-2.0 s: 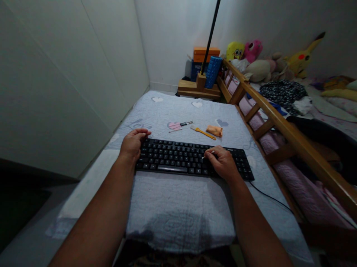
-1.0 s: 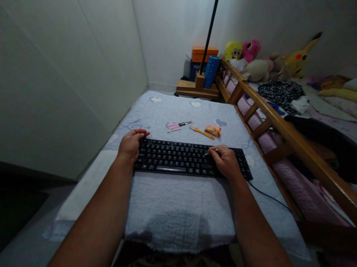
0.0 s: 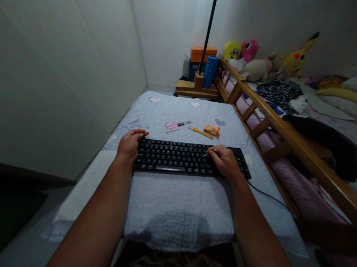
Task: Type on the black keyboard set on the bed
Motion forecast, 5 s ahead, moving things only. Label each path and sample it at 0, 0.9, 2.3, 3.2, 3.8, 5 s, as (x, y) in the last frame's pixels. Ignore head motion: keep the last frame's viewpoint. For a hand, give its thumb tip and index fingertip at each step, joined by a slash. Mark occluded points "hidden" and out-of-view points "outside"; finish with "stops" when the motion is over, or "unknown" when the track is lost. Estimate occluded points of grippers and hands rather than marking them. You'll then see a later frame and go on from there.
white cotton swab: (210, 153) (212, 151) (217, 154) (218, 155) (218, 160) (213, 153)
right hand: (210, 152)/(207, 154) (212, 150)/(208, 152) (218, 153)/(214, 155) (218, 153)/(215, 156) (218, 156)/(215, 161) (213, 152)/(210, 154)

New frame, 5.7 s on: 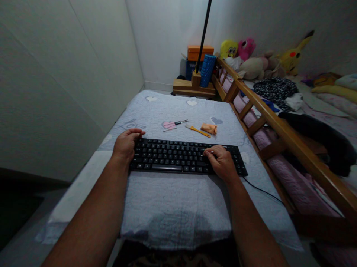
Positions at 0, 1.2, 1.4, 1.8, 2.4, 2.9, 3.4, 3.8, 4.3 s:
white cotton swab: (208, 154) (209, 156) (208, 154) (209, 157) (213, 158) (211, 158) (212, 158) (214, 158) (214, 156)
right hand: (207, 152)/(203, 155) (208, 155)/(205, 158) (208, 154)/(205, 156) (209, 156)/(206, 160) (213, 156)/(210, 160) (210, 156)/(208, 160) (211, 156)/(209, 160) (213, 155)/(211, 160) (214, 154)/(211, 158)

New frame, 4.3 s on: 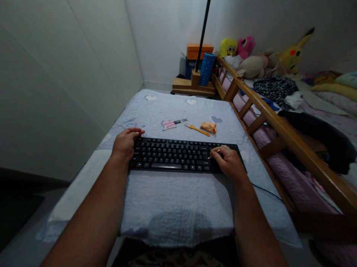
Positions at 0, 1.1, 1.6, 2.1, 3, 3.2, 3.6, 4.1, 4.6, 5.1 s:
white cotton swab: (214, 154) (213, 156) (213, 151) (210, 150) (207, 152) (207, 153) (208, 153) (208, 156) (212, 157) (213, 156)
right hand: (214, 153)/(210, 156) (213, 153)/(211, 158) (213, 150)/(210, 151) (211, 149)/(207, 150) (206, 151)/(203, 153) (206, 152)/(203, 155) (209, 152)/(205, 156) (208, 155)/(206, 159) (213, 154)/(210, 159) (213, 153)/(210, 158)

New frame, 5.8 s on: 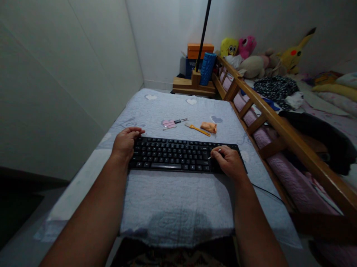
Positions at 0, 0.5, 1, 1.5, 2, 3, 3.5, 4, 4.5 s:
white cotton swab: (215, 154) (213, 150) (214, 155) (211, 156) (209, 155) (209, 152) (207, 152) (204, 152) (208, 152)
right hand: (214, 152)/(211, 156) (214, 149)/(210, 151) (214, 153)/(211, 157) (211, 154)/(209, 158) (208, 154)/(206, 158) (209, 151)/(205, 154) (207, 151)/(203, 153) (204, 152)/(200, 154) (208, 151)/(204, 154)

